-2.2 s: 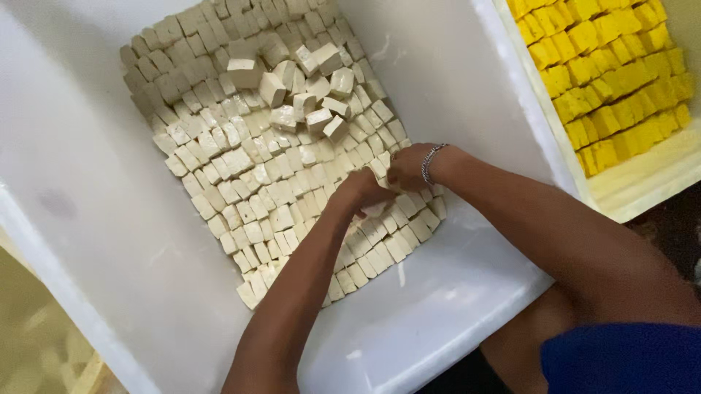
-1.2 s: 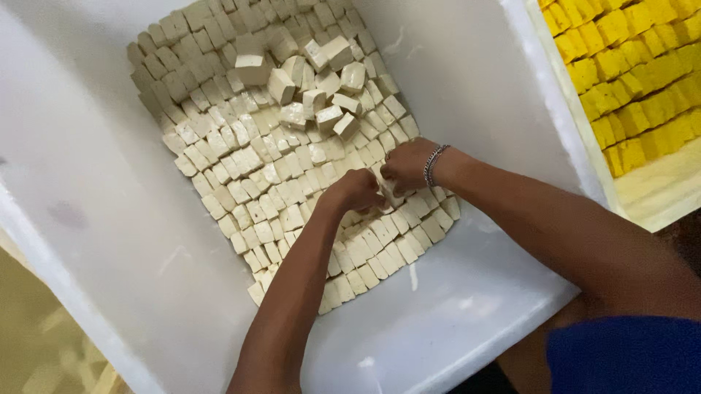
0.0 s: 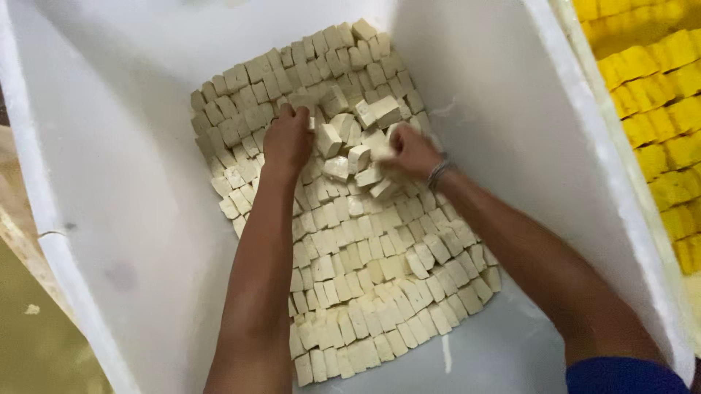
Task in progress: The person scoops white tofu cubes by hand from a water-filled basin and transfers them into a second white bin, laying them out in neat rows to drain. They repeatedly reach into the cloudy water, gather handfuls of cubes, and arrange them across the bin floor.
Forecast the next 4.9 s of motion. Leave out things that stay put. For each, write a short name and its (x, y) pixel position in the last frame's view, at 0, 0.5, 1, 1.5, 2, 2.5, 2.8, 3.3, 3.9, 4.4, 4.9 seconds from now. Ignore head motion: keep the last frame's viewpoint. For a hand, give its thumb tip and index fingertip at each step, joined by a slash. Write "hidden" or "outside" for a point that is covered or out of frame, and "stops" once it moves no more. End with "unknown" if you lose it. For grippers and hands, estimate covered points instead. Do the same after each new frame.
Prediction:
white tofu cubes: (306, 118) (334, 122) (310, 137) (322, 143) (325, 189) (362, 263) (369, 274) (375, 276) (364, 282) stops
small stack of white tofu cubes: (394, 136) (377, 104) (398, 115) (386, 129) (358, 215) (377, 262) (378, 267) (387, 267) stops
bunch of white tofu cubes: (337, 167) (337, 167) (337, 167) (337, 167) (337, 167) (337, 167) (337, 167) (337, 167) (339, 151) (352, 141) (340, 163)
stack of white tofu cubes: (377, 182) (377, 182) (377, 182) (377, 182) (377, 182) (377, 182) (377, 182) (377, 182) (364, 162) (383, 177) (376, 173)
left hand: (307, 132)/(304, 117) (343, 127)/(337, 130) (320, 145)/(309, 141) (332, 157)/(326, 133) (329, 196)/(324, 185) (374, 261)/(354, 256) (375, 271)/(365, 261) (369, 260)/(373, 246) (351, 151)/(341, 149) (363, 144)/(348, 144) (349, 166)/(336, 152)
right hand: (383, 160)/(397, 143) (371, 116)/(387, 97) (399, 130)/(401, 107) (393, 150)/(386, 125) (374, 226)/(355, 217) (389, 268)/(374, 266) (386, 269)/(371, 248) (395, 259)/(384, 246) (365, 167)/(366, 155) (386, 183)/(394, 165) (374, 179)/(382, 157)

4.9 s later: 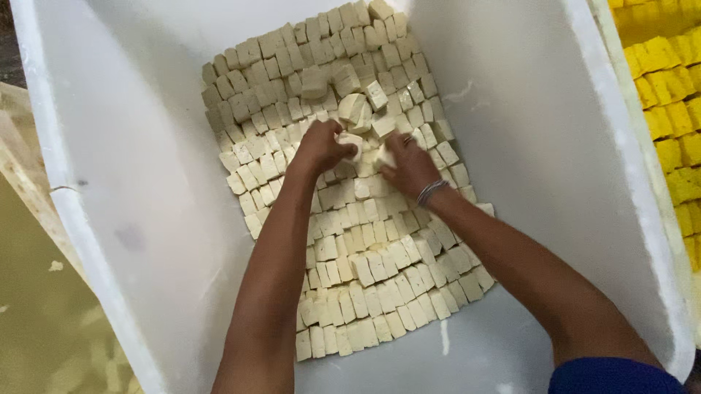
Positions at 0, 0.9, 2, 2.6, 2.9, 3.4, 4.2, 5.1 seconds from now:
bunch of white tofu cubes: (349, 146) (304, 59) (340, 89) (332, 121) (303, 132) (267, 152) (250, 145) (235, 147)
stack of white tofu cubes: (386, 158) (386, 120) (389, 117) (373, 128) (328, 219) (332, 268) (338, 265) (338, 265)
left hand: (357, 152)/(344, 137) (315, 69)/(300, 58) (351, 94)/(337, 76) (343, 130)/(323, 112) (310, 127)/(296, 120) (292, 134)/(280, 127) (301, 113)/(299, 113) (292, 59)/(299, 68)
right hand: (382, 166)/(391, 144) (377, 135)/(392, 119) (385, 134)/(397, 111) (381, 149)/(374, 123) (344, 226)/(323, 205) (354, 272)/(338, 265) (312, 154)/(315, 102) (303, 160)/(310, 109)

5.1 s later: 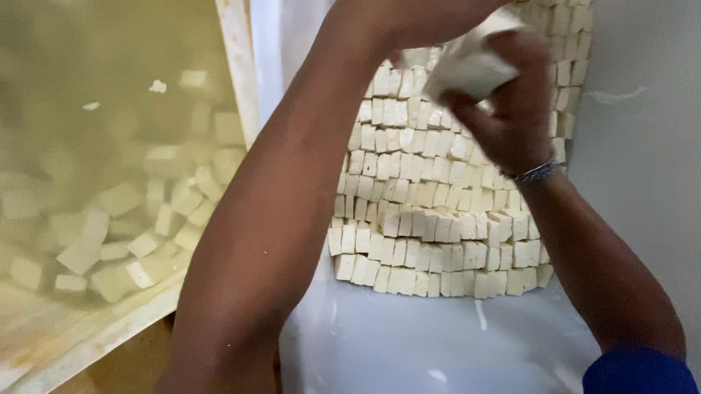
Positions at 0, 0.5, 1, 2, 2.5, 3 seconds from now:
bunch of white tofu cubes: (473, 62) (363, 212) (359, 217) (377, 209) (377, 209) hidden
white tofu pieces: (499, 71) (499, 71) (499, 71) (484, 57) (441, 113) hidden
right hand: (441, 104)/(483, 52) (378, 225)/(366, 209) (391, 243)/(350, 216) (477, 71)/(492, 49) (420, 125)/(437, 89) (354, 222)/(347, 209)

